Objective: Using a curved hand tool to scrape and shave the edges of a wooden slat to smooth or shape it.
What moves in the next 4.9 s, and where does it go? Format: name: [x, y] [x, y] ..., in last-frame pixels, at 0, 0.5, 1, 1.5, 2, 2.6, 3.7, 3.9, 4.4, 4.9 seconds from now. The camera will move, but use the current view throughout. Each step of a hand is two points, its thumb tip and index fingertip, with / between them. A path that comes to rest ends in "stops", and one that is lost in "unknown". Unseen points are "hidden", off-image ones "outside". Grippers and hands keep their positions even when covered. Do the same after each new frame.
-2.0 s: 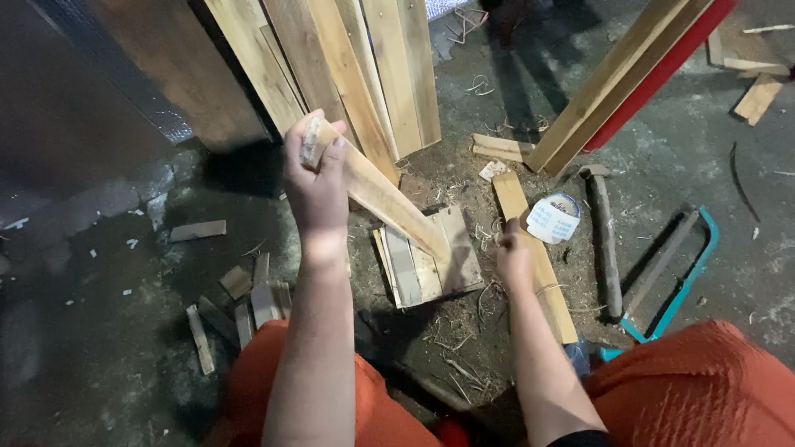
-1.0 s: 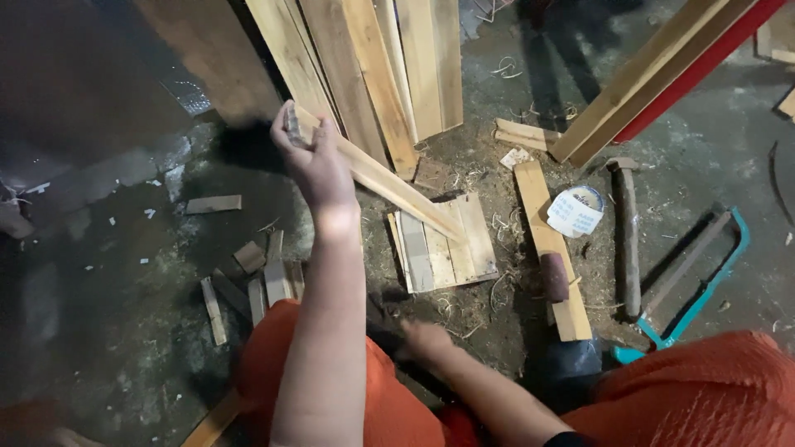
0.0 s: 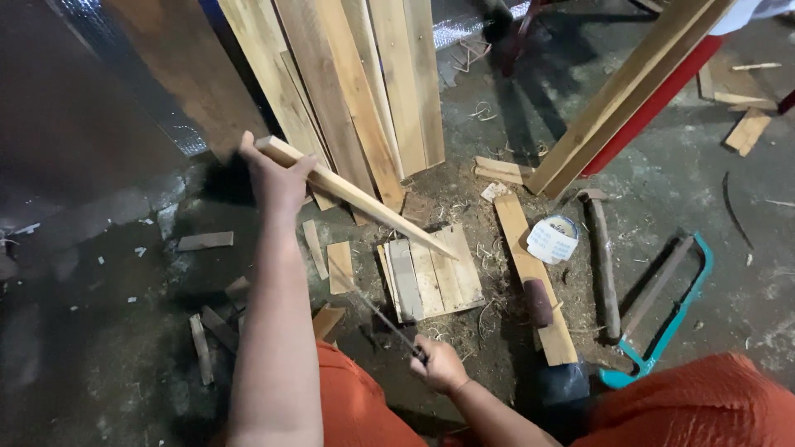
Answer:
pale wooden slat: [358, 199] [365, 204] [363, 210] [361, 218] stops
curved sickle knife: [388, 323] [397, 268] [414, 234] [431, 250] [439, 253] [424, 249] [402, 247] [420, 254] [431, 250] [416, 250]
left hand: [309, 159]/[250, 134] [309, 159]/[275, 139] [307, 163]/[269, 148] [297, 175]/[263, 161] [301, 174]/[269, 159] [307, 173]/[276, 156] [318, 182]/[278, 160] stops
right hand: [416, 359]/[423, 361] [400, 307]/[408, 312] [413, 282]/[418, 278] [428, 283]/[437, 287] [438, 282]/[443, 285] [425, 286]/[426, 277] [407, 293]/[408, 277] [416, 288]/[422, 280] [419, 288]/[422, 288] [408, 291]/[406, 279]

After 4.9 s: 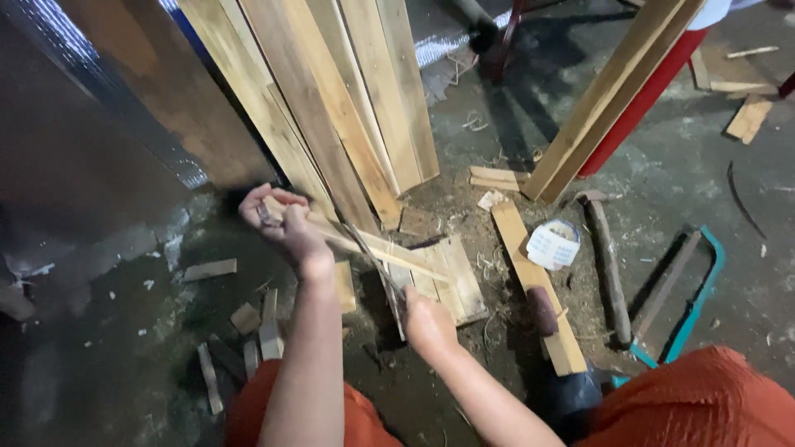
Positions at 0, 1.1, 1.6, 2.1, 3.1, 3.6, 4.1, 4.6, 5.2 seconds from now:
curved sickle knife: [383, 273] [429, 277] [429, 264] [424, 261] [444, 254] [377, 259] [373, 262] [408, 268] [363, 256]
left hand: [304, 206]/[268, 189] [296, 208]/[262, 188] [304, 208]/[266, 186] [332, 210]/[300, 180] [321, 199]/[289, 180] [315, 198]/[291, 187] [320, 207]/[294, 187] [311, 206]/[284, 190] [307, 200]/[281, 189]
right hand: [409, 307]/[407, 295] [441, 304]/[445, 305] [439, 301]/[446, 305] [436, 263]/[420, 295] [446, 268]/[432, 283] [396, 293]/[393, 288] [390, 291]/[391, 290] [414, 284]/[417, 286] [386, 293]/[386, 291]

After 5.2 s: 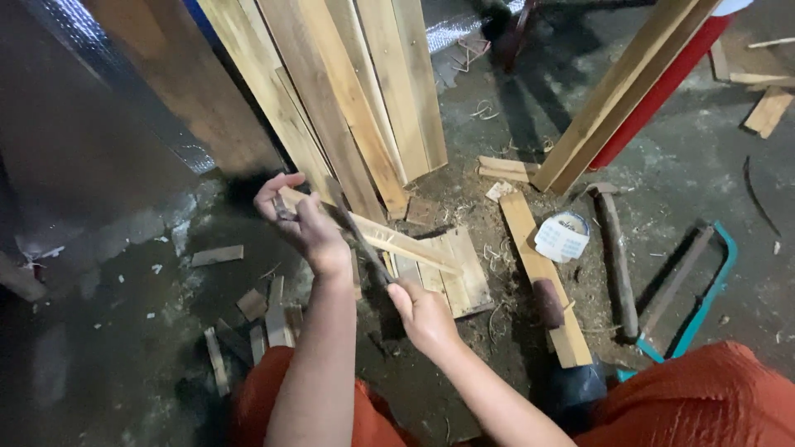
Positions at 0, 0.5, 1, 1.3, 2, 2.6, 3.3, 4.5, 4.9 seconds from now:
pale wooden slat: [368, 232] [363, 237] [374, 225] [374, 235] [375, 240] [378, 240] [375, 251] [370, 243] [367, 240]
curved sickle knife: [369, 252] [397, 265] [381, 247] [372, 259] [384, 256] [382, 257] [399, 274] [391, 268] [406, 270]
left hand: [315, 194]/[290, 182] [316, 198]/[298, 184] [314, 191]/[300, 182] [314, 189]/[303, 179] [312, 194]/[301, 187] [309, 193]/[300, 187] [310, 203]/[300, 195] [297, 193]/[287, 189] [285, 191]/[275, 185]
right hand: [392, 289]/[391, 287] [410, 285]/[412, 288] [396, 288]/[393, 287] [391, 291]/[393, 290] [404, 288]/[403, 288] [402, 289]/[404, 285] [416, 298]/[421, 298] [408, 294]/[409, 292] [420, 289]/[422, 294]

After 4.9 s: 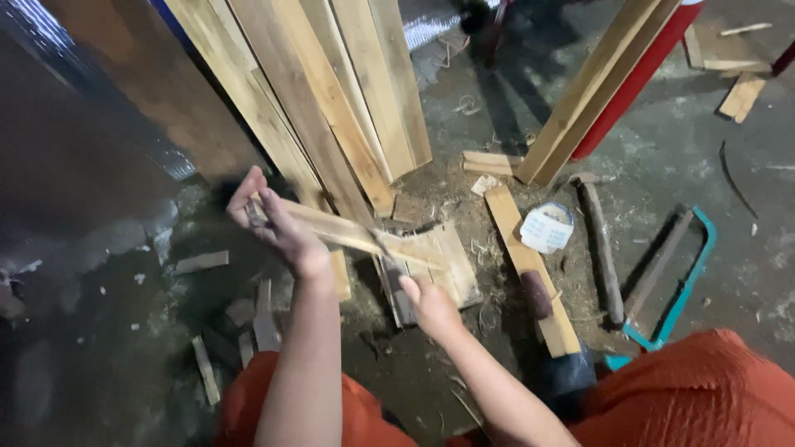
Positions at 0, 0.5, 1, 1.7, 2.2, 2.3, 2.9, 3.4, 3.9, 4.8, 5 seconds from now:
curved sickle knife: [391, 262] [362, 245] [369, 244] [384, 252] [386, 247] [391, 243] [470, 227] [371, 261] [389, 263] [402, 263] [372, 263]
left hand: [261, 186]/[251, 180] [264, 181]/[255, 178] [294, 185]/[284, 183] [285, 187]/[277, 180] [308, 194]/[300, 185] [312, 194]/[304, 183] [279, 190]/[268, 184] [279, 188]/[267, 184] [275, 189]/[261, 184] [277, 193]/[262, 190] [273, 192]/[256, 189]
right hand: [406, 281]/[409, 285] [383, 280]/[387, 283] [384, 277]/[407, 245] [392, 270]/[409, 245] [403, 275]/[401, 252] [404, 273]/[400, 251] [471, 251]/[473, 238] [387, 305]/[391, 302] [404, 296]/[408, 298] [418, 300]/[420, 298] [404, 303]/[409, 305]

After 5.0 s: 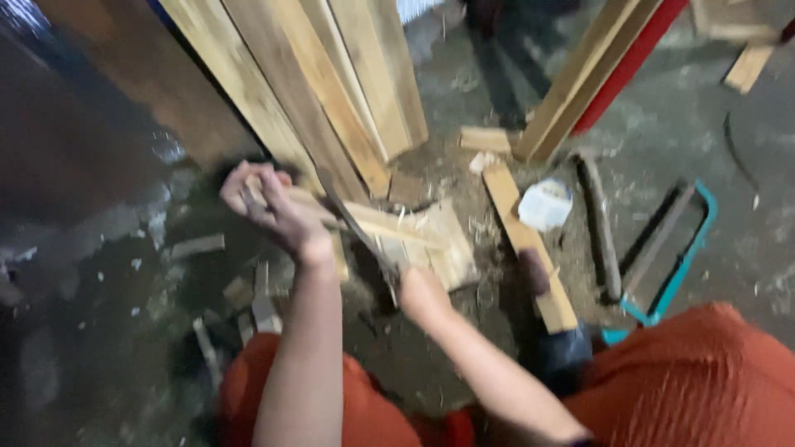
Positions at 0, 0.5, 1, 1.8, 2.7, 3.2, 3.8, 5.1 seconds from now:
pale wooden slat: [347, 217] [345, 217] [342, 218] [342, 221] [289, 209] [262, 204] [259, 200] [301, 186]
curved sickle knife: [369, 243] [373, 248] [407, 253] [387, 257] [438, 250] [442, 254] [388, 280] [396, 290]
left hand: [261, 170]/[244, 168] [260, 171]/[242, 166] [254, 171]/[237, 168] [251, 176]/[234, 176] [157, 171]/[191, 166] [98, 189]/[142, 143] [132, 183]/[160, 142] [259, 162]/[267, 134]
right hand: [401, 283]/[406, 285] [393, 280]/[394, 283] [421, 281]/[424, 282] [406, 287]/[406, 286] [450, 281]/[453, 283] [454, 288]/[468, 258] [430, 322]/[416, 292] [486, 232]/[483, 219]

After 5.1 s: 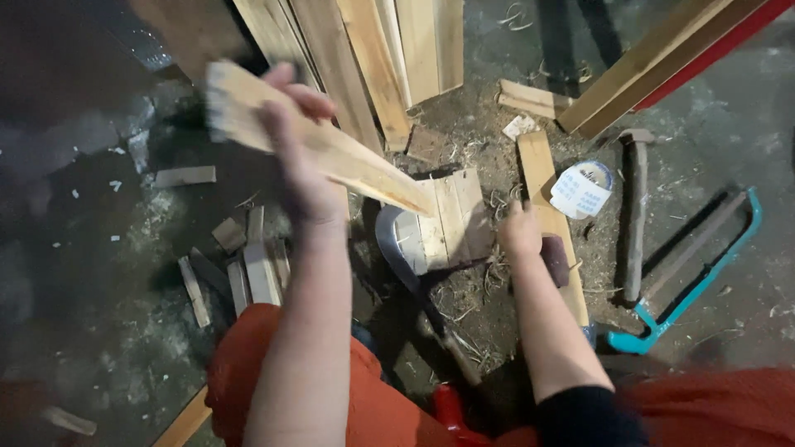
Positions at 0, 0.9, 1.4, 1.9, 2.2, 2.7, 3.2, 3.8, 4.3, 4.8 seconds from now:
pale wooden slat: [329, 151] [354, 125] [365, 120] [350, 111] [349, 114] [346, 133] [343, 158] [341, 158] [329, 151] [324, 174]
curved sickle knife: [407, 276] [407, 276] [407, 276] [407, 276] [407, 276] [407, 276] [405, 275] [402, 283] [407, 283] [393, 238]
left hand: [278, 112]/[291, 69] [366, 93]/[361, 75] [363, 87]/[358, 71] [343, 81]/[338, 59] [346, 82]/[338, 58] [340, 95]/[334, 74] [303, 105]/[304, 80] [292, 108]/[295, 70] [268, 97]/[264, 68] [192, 87]/[198, 74]
right hand: [512, 218]/[511, 202] [450, 315]/[447, 303] [518, 247]/[517, 246] [505, 233]/[503, 228] [501, 280]/[505, 280] [495, 384]/[458, 364] [429, 334]/[443, 305] [426, 333]/[427, 322] [412, 320]/[426, 306] [423, 277]/[424, 282]

